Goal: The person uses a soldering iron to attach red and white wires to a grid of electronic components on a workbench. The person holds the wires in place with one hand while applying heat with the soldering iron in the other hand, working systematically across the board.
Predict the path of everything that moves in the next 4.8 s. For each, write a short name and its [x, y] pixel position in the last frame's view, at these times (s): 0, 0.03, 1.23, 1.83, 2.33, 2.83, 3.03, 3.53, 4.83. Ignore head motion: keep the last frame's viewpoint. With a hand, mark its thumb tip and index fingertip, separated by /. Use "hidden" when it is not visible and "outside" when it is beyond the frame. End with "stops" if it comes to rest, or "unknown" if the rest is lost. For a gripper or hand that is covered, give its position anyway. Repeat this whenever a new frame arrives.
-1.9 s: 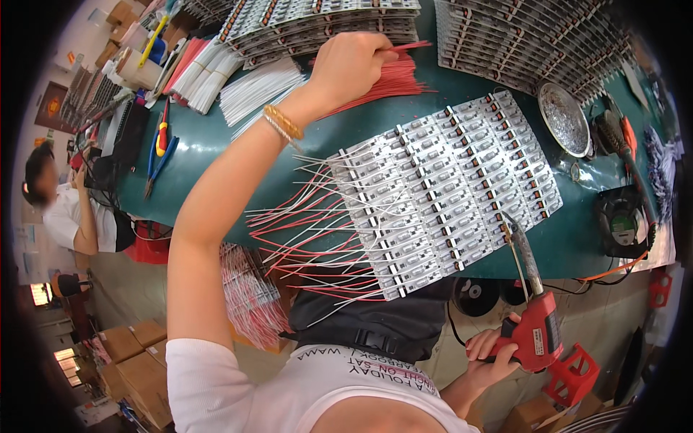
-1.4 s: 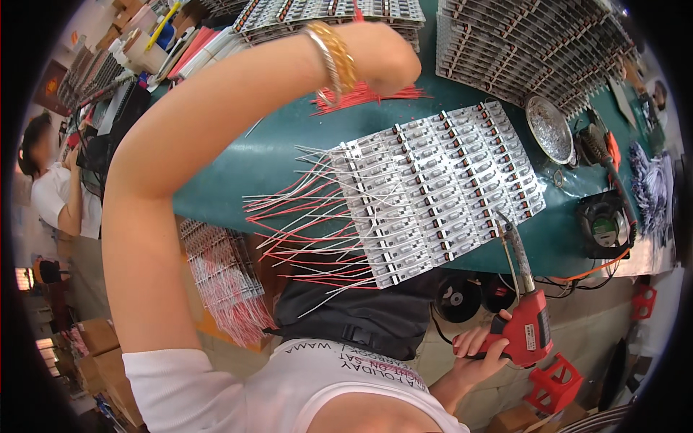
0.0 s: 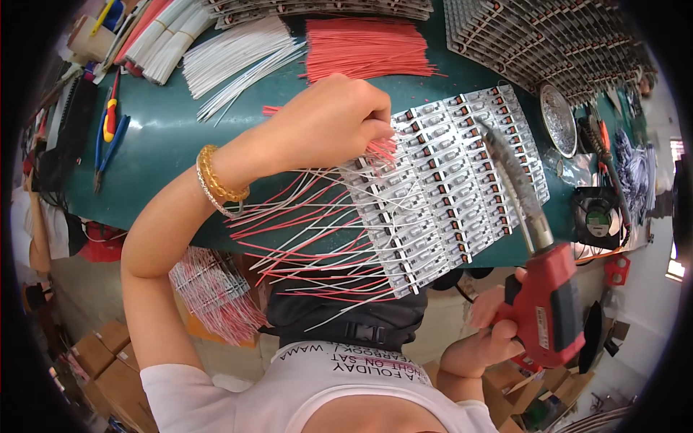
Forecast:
red soldering gun: [545, 287] [549, 281] [518, 246] [528, 261] [528, 266] [513, 257] [509, 257] [514, 270] [510, 273]
small bunch of red wires: [341, 135] [341, 135] [345, 151] [342, 152] [339, 150] [344, 160] [344, 161] [343, 160] [349, 163]
left hand: [385, 128]/[377, 124] [385, 126]/[378, 122] [385, 135]/[371, 130] [381, 144]/[375, 139] [372, 136]/[367, 130] [381, 145]/[376, 143] [379, 146]/[377, 144] [383, 147]/[379, 142] [396, 154]/[390, 152]
right hand: [501, 326]/[522, 264] [504, 323]/[525, 260] [503, 296]/[487, 249] [516, 311]/[492, 253] [516, 317]/[493, 258] [500, 303]/[481, 262] [493, 302]/[472, 268] [486, 313]/[482, 263] [490, 316]/[474, 265]

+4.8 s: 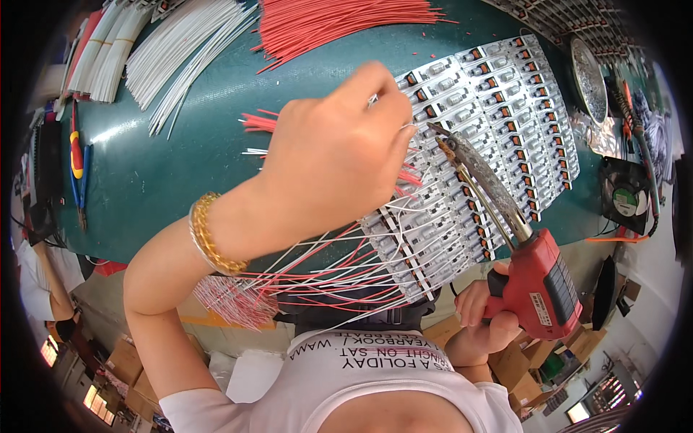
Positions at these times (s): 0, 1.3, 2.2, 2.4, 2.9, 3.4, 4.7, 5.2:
red soldering gun: [537, 273] [528, 286] [540, 297] [537, 297] [535, 292] [538, 303] [544, 308] [535, 302]
small bunch of red wires: [338, 152] [341, 178] [352, 191] [346, 188] [347, 192] [344, 188] [367, 210] [358, 198]
left hand: [399, 132]/[391, 132] [392, 151]/[386, 148] [398, 163]/[399, 161] [400, 164]/[397, 165] [393, 168]/[396, 170] [395, 169]/[394, 173] [403, 188]/[396, 187] [405, 175]/[401, 179]
right hand: [511, 328]/[496, 255] [490, 327]/[488, 276] [515, 344]/[504, 271] [511, 346]/[500, 271] [507, 342]/[497, 278] [508, 348]/[498, 286] [520, 356]/[511, 284] [512, 350]/[500, 290]

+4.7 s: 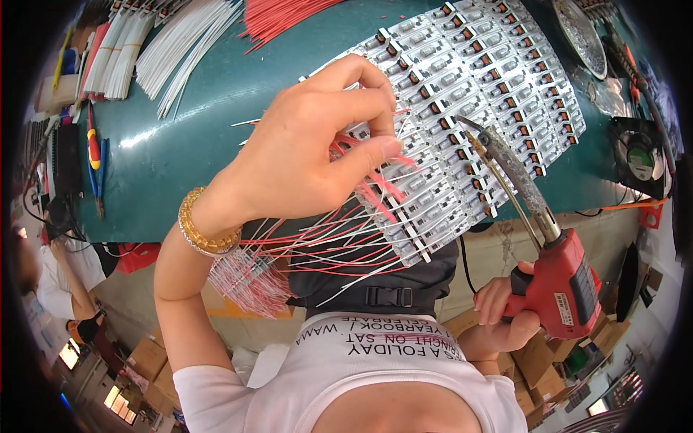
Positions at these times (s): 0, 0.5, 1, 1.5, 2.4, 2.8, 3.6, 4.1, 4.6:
red soldering gun: [560, 275] [549, 268] [558, 275] [555, 273] [546, 269] [545, 270] [549, 278] [545, 278] [537, 265]
small bunch of red wires: [346, 162] [341, 156] [341, 156] [341, 157] [339, 159] [341, 156] [313, 45] [374, 103] [369, 113]
left hand: [382, 139]/[373, 137] [388, 131]/[382, 133] [391, 131]/[384, 134] [390, 132]/[384, 127] [391, 131]/[383, 131] [391, 129]/[386, 125] [354, 51]/[314, 74] [386, 122]/[371, 114] [397, 123]/[370, 117]
right hand: [534, 332]/[522, 251] [524, 323]/[510, 258] [529, 328]/[515, 257] [529, 323]/[516, 249] [513, 321]/[510, 248] [518, 323]/[510, 244] [524, 327]/[515, 253] [518, 326]/[510, 253] [509, 315]/[501, 259]

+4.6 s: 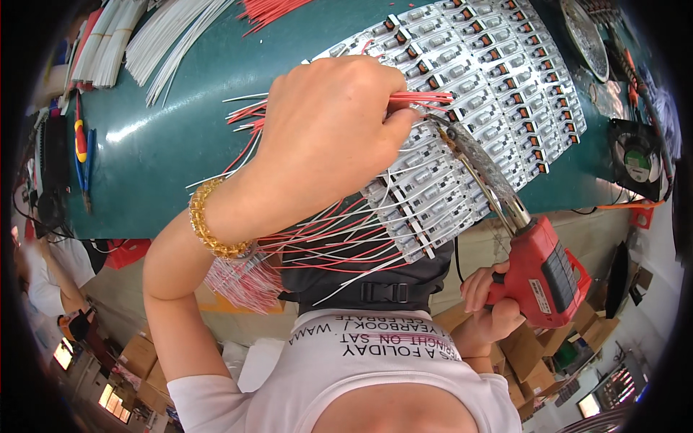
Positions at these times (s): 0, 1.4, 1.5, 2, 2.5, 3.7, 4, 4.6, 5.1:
red soldering gun: [538, 262] [539, 273] [552, 279] [647, 161] [563, 294] [548, 293] [553, 303] [529, 302] [538, 293]
small bunch of red wires: [374, 102] [369, 100] [370, 101] [344, 107] [374, 149] [376, 139] [383, 155] [375, 153] [376, 157]
left hand: [403, 113]/[374, 106] [397, 113]/[372, 107] [394, 113]/[370, 108] [366, 98]/[360, 98] [406, 141]/[392, 142] [404, 135]/[396, 139] [419, 154]/[411, 160] stops
right hand: [511, 312]/[501, 256] [507, 324]/[507, 246] [514, 323]/[525, 249] [626, 165]/[615, 159] [533, 341]/[529, 263] [516, 339]/[513, 262] [516, 350]/[516, 271] [481, 331]/[494, 288] [509, 331]/[503, 276]

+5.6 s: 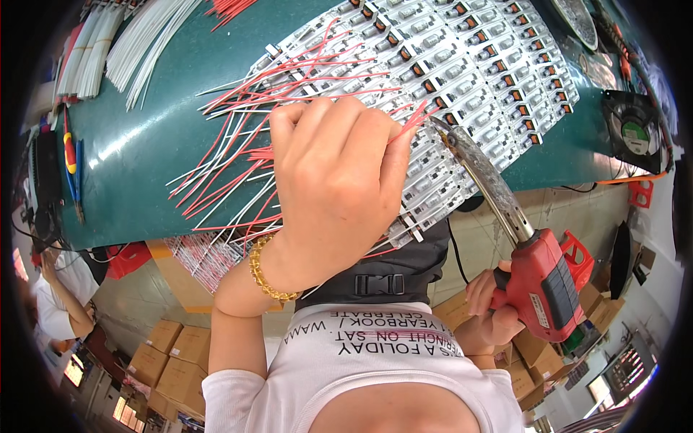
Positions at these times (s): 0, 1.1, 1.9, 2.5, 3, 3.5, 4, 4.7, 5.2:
red soldering gun: [540, 274] [539, 278] [555, 294] [533, 289] [544, 290] [539, 300] [540, 299] [536, 302] [532, 301]
small bunch of red wires: [352, 139] [351, 138] [371, 154] [366, 155] [371, 153] [375, 177] [375, 176] [383, 188] [381, 188]
left hand: [396, 130]/[386, 142] [394, 131]/[386, 141] [410, 150]/[403, 150] [402, 146]/[398, 151] [408, 143]/[403, 146] [412, 166]/[413, 173] [408, 163]/[408, 174] [417, 180]/[417, 184] [418, 179]/[417, 183]
right hand: [508, 325]/[502, 252] [510, 322]/[507, 249] [523, 337]/[517, 259] [495, 330]/[497, 279] [508, 333]/[512, 262] [518, 346]/[510, 274] [506, 340]/[506, 275] [513, 352]/[507, 280] [504, 347]/[501, 288]

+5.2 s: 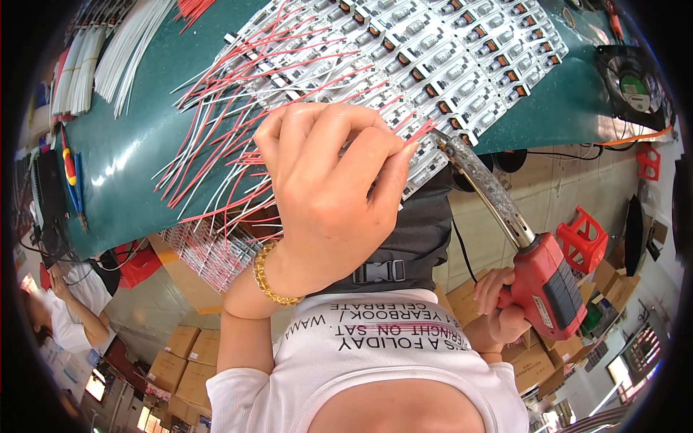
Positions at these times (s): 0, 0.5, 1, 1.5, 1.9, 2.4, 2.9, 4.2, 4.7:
red soldering gun: [542, 277] [549, 279] [559, 290] [543, 284] [551, 288] [546, 293] [538, 287] [574, 263] [570, 261]
small bunch of red wires: [355, 158] [355, 158] [376, 179] [369, 177] [370, 177] [384, 191] [388, 187] hidden hidden
white circuit board panel: [396, 60] [396, 60] [396, 60] [396, 60] [396, 60] [396, 60] [396, 60] [433, 44] [437, 43]
left hand: [396, 146]/[391, 148] [394, 145]/[393, 144] [413, 165]/[411, 170] [405, 157]/[405, 170] [405, 155]/[407, 168] [416, 173]/[415, 178] [420, 169]/[418, 176] [483, 117]/[484, 114] [480, 116]/[480, 117]
right hand: [513, 330]/[508, 264] [522, 330]/[514, 251] [531, 339]/[526, 259] [521, 338]/[508, 273] [524, 340]/[520, 261] [522, 338]/[516, 267] [515, 327]/[504, 273] [555, 303]/[542, 236] [553, 302]/[533, 246]

